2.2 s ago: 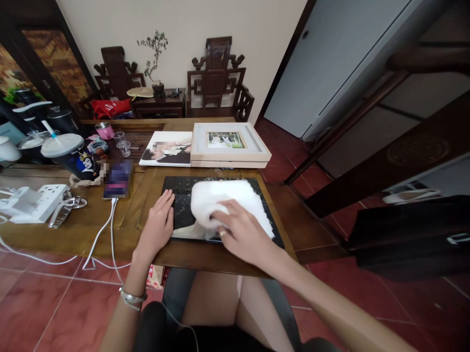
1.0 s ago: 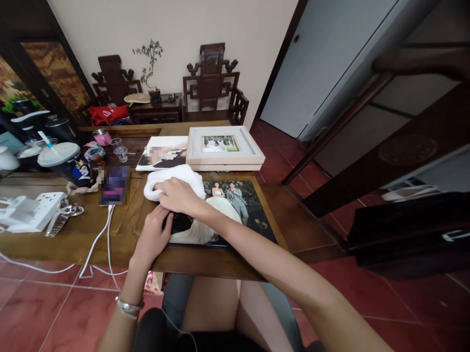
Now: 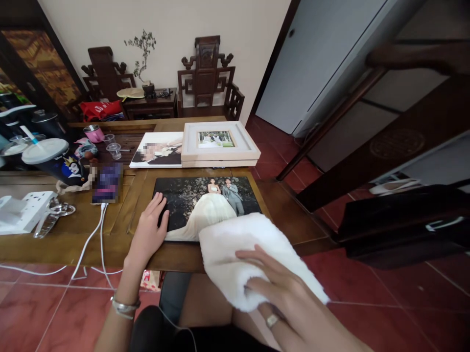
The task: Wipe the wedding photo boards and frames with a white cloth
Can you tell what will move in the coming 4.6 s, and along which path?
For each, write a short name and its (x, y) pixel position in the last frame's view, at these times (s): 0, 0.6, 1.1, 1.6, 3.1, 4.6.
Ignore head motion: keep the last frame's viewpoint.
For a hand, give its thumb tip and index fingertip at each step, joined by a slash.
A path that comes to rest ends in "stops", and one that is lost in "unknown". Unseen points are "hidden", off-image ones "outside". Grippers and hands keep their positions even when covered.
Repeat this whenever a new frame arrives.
white fluffy cloth: (251, 256) (242, 175) (268, 257) (235, 173) (231, 248) (199, 174)
right hand: (269, 310)/(252, 313) (243, 181)/(237, 185) (282, 306)/(269, 308) (234, 183)/(227, 187) (238, 300)/(211, 290) (189, 184)/(181, 184)

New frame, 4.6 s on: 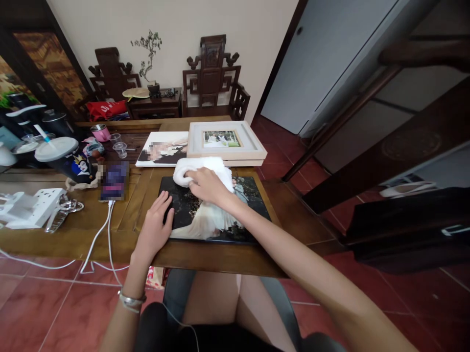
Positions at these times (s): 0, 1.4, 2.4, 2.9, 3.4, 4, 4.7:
white fluffy cloth: (204, 173) (215, 221) (236, 176) (261, 225) (265, 233) (271, 243) (228, 230)
right hand: (194, 183)/(186, 182) (229, 250)/(214, 258) (233, 186)/(223, 187) (274, 248)/(260, 254) unknown

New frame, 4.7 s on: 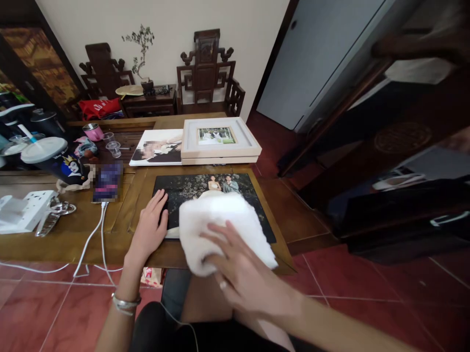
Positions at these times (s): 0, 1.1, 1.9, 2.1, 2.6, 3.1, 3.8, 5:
white fluffy cloth: (222, 229) (450, 51) (328, 185) (267, 196) (247, 195) (247, 194) (236, 172) (253, 205)
wedding photo board with white back and stand: (209, 205) (297, 145) (207, 211) stops
left hand: (167, 210)/(171, 194) (174, 217)/(160, 195) (162, 201)/(162, 204) (165, 201)/(164, 204) (170, 215)/(158, 205) (171, 217)/(170, 199) (169, 213)/(169, 196) (166, 211)/(168, 198)
right hand: (222, 266)/(202, 261) (299, 173)/(333, 176) (311, 203)/(326, 207) (282, 222)/(271, 230) (253, 218)/(230, 219) (255, 217)/(228, 215) (244, 190)/(221, 187) (255, 220)/(231, 218)

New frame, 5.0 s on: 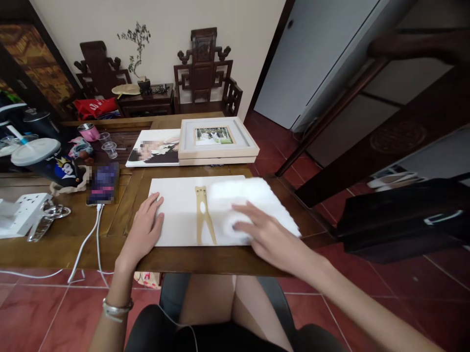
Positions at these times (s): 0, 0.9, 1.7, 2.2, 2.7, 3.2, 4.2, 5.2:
white fluffy cloth: (251, 207) (241, 190) (218, 181) (224, 228) (208, 199) (198, 192) (193, 190) (166, 179)
left hand: (163, 213)/(166, 200) (163, 214)/(166, 200) (163, 213)/(165, 196) (162, 211)/(165, 196) (162, 210)/(164, 195) (162, 210)/(165, 194) (156, 205)/(158, 190) (164, 210)/(170, 199)
right hand: (253, 223)/(229, 220) (247, 213)/(225, 208) (216, 197)/(197, 190) (237, 266)/(206, 267) (205, 224)/(186, 221) (195, 215)/(177, 213) (180, 208)/(168, 204) (158, 191)/(148, 193)

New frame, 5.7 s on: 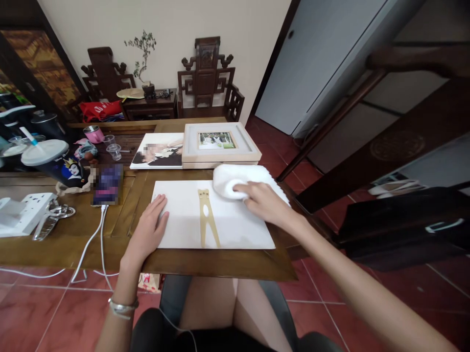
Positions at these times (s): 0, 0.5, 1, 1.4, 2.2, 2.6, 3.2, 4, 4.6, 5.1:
white fluffy cloth: (246, 184) (258, 216) (245, 200) (238, 186) (250, 211) (245, 196) (260, 228) (266, 254) (243, 191) (260, 237)
right hand: (251, 201)/(231, 198) (284, 242)/(251, 240) (254, 222)/(229, 217) (247, 205)/(226, 201) (261, 234)/(233, 229) (252, 217)/(230, 211) (276, 259)/(245, 250) (282, 293)/(248, 287) (244, 210)/(225, 203) (276, 270)/(243, 261)

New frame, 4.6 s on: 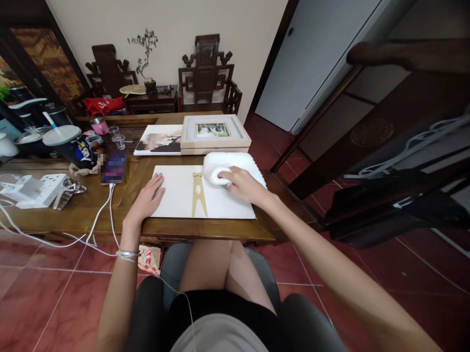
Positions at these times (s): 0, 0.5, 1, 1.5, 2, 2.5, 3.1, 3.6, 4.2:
white fluffy cloth: (232, 169) (243, 202) (232, 173) (240, 194) (233, 175) (242, 209) (234, 181) (239, 195) (223, 211)
right hand: (233, 185)/(217, 181) (255, 226)/(229, 222) (234, 188)/(219, 185) (249, 214)/(227, 212) (235, 192)/(219, 188) (263, 228)/(241, 230) (239, 202)/(220, 198) (245, 206)/(222, 201) (227, 236)/(201, 233)

